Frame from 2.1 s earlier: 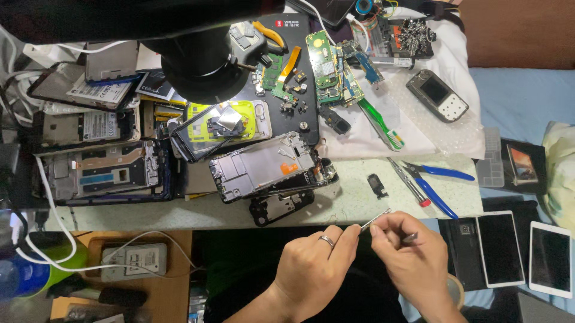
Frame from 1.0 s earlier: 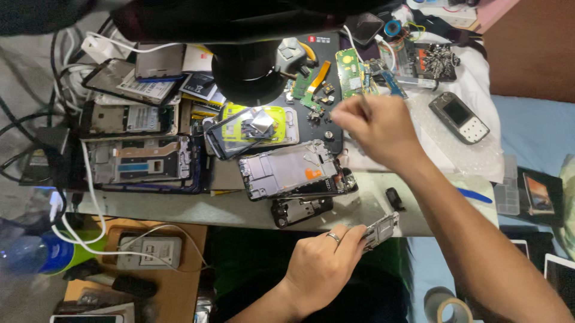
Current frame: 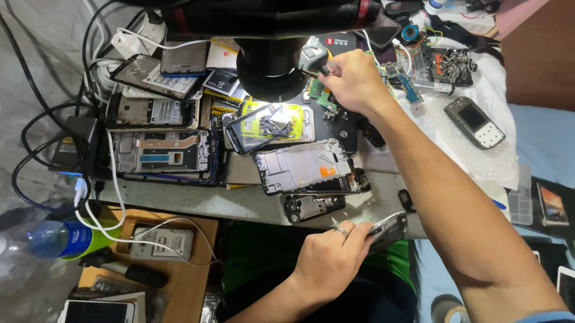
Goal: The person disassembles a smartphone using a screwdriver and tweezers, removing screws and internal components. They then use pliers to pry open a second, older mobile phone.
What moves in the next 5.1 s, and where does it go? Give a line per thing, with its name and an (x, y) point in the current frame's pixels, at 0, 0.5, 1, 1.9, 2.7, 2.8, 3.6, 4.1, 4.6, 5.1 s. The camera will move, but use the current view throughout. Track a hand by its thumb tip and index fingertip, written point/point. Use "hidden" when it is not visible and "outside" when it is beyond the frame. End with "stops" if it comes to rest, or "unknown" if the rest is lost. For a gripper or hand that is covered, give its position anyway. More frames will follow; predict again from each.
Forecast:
white smartphone frame with orange flex cable: (387, 231) (380, 240) (377, 246) (367, 258) (366, 258) (366, 258) (365, 252) (364, 252) (362, 253) (358, 250)
thin metal pry tool: (327, 72) (413, 132) (454, 240) (428, 284) (417, 290) (420, 290) (479, 273) (399, 261) (392, 265) (405, 246)
left hand: (372, 242)/(367, 232) (365, 229)/(360, 215) (368, 243)/(365, 226) (368, 239)/(367, 223) (366, 239)/(365, 223) (366, 240)/(366, 224) (365, 238)/(364, 222) (367, 242)/(366, 227) (368, 242)/(364, 227) (360, 236)/(359, 220)
right hand: (321, 76)/(336, 82) (393, 139)/(396, 143) (457, 244)/(447, 236) (402, 265)/(414, 260) (394, 268)/(403, 256) (396, 268)/(404, 256) (438, 241)/(434, 229) (380, 240)/(389, 222) (378, 239)/(385, 228) (379, 227)/(379, 223)

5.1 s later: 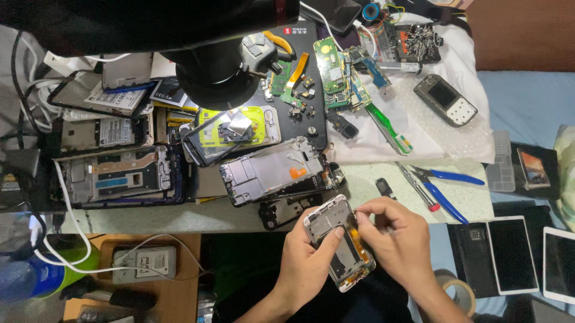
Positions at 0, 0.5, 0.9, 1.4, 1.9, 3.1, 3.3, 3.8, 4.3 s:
white smartphone frame with orange flex cable: (341, 243) (341, 240) (341, 240) (344, 251) (335, 259) (337, 269) (337, 269) stops
thin metal pry tool: (388, 233) (399, 213) (403, 213) (396, 203) (413, 241) (406, 250) (406, 250) (411, 254) (402, 274)
left hand: (340, 229)/(338, 212) (334, 230)/(336, 214) (332, 228)/(333, 212) (332, 229)/(338, 212) (340, 230)/(353, 217) (353, 244)/(366, 238) (354, 245)/(366, 241) (353, 245)/(365, 237) (358, 244)/(369, 239)
right hand: (360, 215)/(360, 212) (364, 215)/(359, 213) (366, 214)/(360, 213) (378, 198)/(381, 194) (373, 245)/(368, 224) (372, 259)/(377, 245) (374, 260)/(378, 247) (374, 258)/(377, 241) (382, 263)/(381, 246)

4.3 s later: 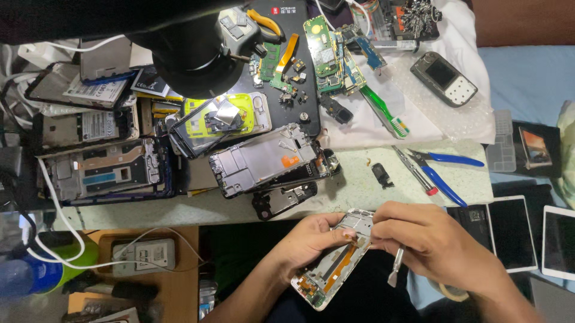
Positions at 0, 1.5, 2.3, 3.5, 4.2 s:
white smartphone frame with orange flex cable: (336, 258) (339, 259) (344, 259) (342, 256) (352, 210)
thin metal pry tool: (397, 263) (392, 259) (297, 49) (415, 174) (399, 209)
left hand: (354, 232)/(365, 227) (354, 235)/(364, 227) (355, 235)/(365, 229) (350, 227)/(355, 206) (333, 234)/(333, 205)
right hand: (377, 252)/(375, 235) (398, 267)/(395, 256) (286, 67)/(290, 61) (398, 189)/(399, 180) (379, 213)/(376, 210)

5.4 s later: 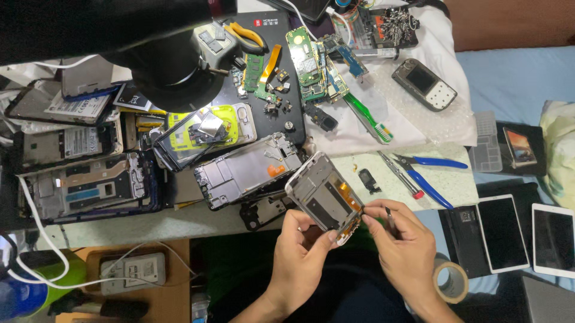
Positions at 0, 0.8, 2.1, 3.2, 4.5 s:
white smartphone frame with orange flex cable: (324, 197) (316, 197) (303, 214) (295, 210) (286, 205)
thin metal pry tool: (391, 221) (401, 217) (380, 225) (355, 271) (363, 163)
small green circuit board: (356, 218) (359, 212) (348, 212) (341, 215) (332, 210)
left hand: (333, 233)/(322, 221) (324, 229)/(312, 215) (332, 239)/(336, 238) (329, 233)/(331, 220) (323, 217)/(321, 209)
right hand: (368, 219)/(366, 208) (370, 219)/(369, 204) (353, 223)/(355, 210) (345, 249)/(344, 235) (370, 171)/(375, 163)

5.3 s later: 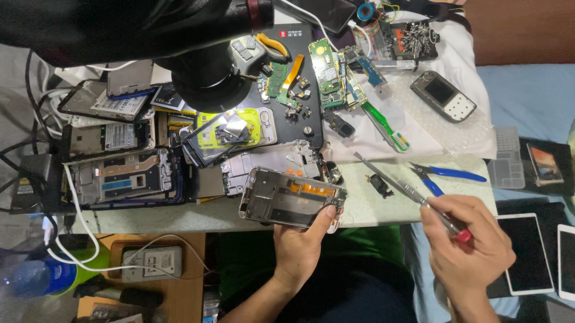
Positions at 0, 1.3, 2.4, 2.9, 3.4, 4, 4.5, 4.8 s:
silver screwdriver with red cap: (431, 209) (385, 228) (392, 216) (377, 220) stops
right hand: (426, 204)/(435, 202) (379, 231)/(388, 225) (386, 223)/(394, 211) (375, 226)/(376, 216) (357, 218)/(359, 208) (369, 218)/(361, 200) (370, 223)/(366, 203) (371, 222)/(363, 202)

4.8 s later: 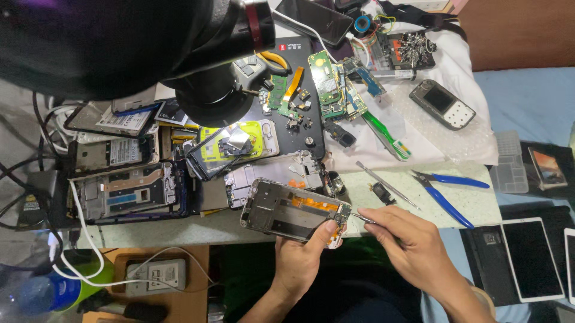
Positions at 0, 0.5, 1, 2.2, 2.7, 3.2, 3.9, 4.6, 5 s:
white smartphone frame with orange flex cable: (295, 213) (298, 216) (301, 215) (303, 220) (304, 221) (306, 220) (302, 216) stops
silver screwdriver with red cap: (379, 225) (381, 228) (383, 231) (376, 230) (375, 230) (376, 226) (390, 222) (393, 223) (390, 246)
small green circuit board: (342, 216) (346, 217) (346, 219) (345, 217) (344, 217) (346, 217) (351, 217) (352, 218) (355, 221)
right hand: (373, 231)/(364, 210) (374, 243)/(358, 213) (358, 234)/(363, 206) (354, 219)/(355, 208) (354, 219)/(353, 209) (360, 220)/(356, 211) (362, 221)/(359, 214) (365, 221)/(357, 213) (365, 231)/(367, 223)

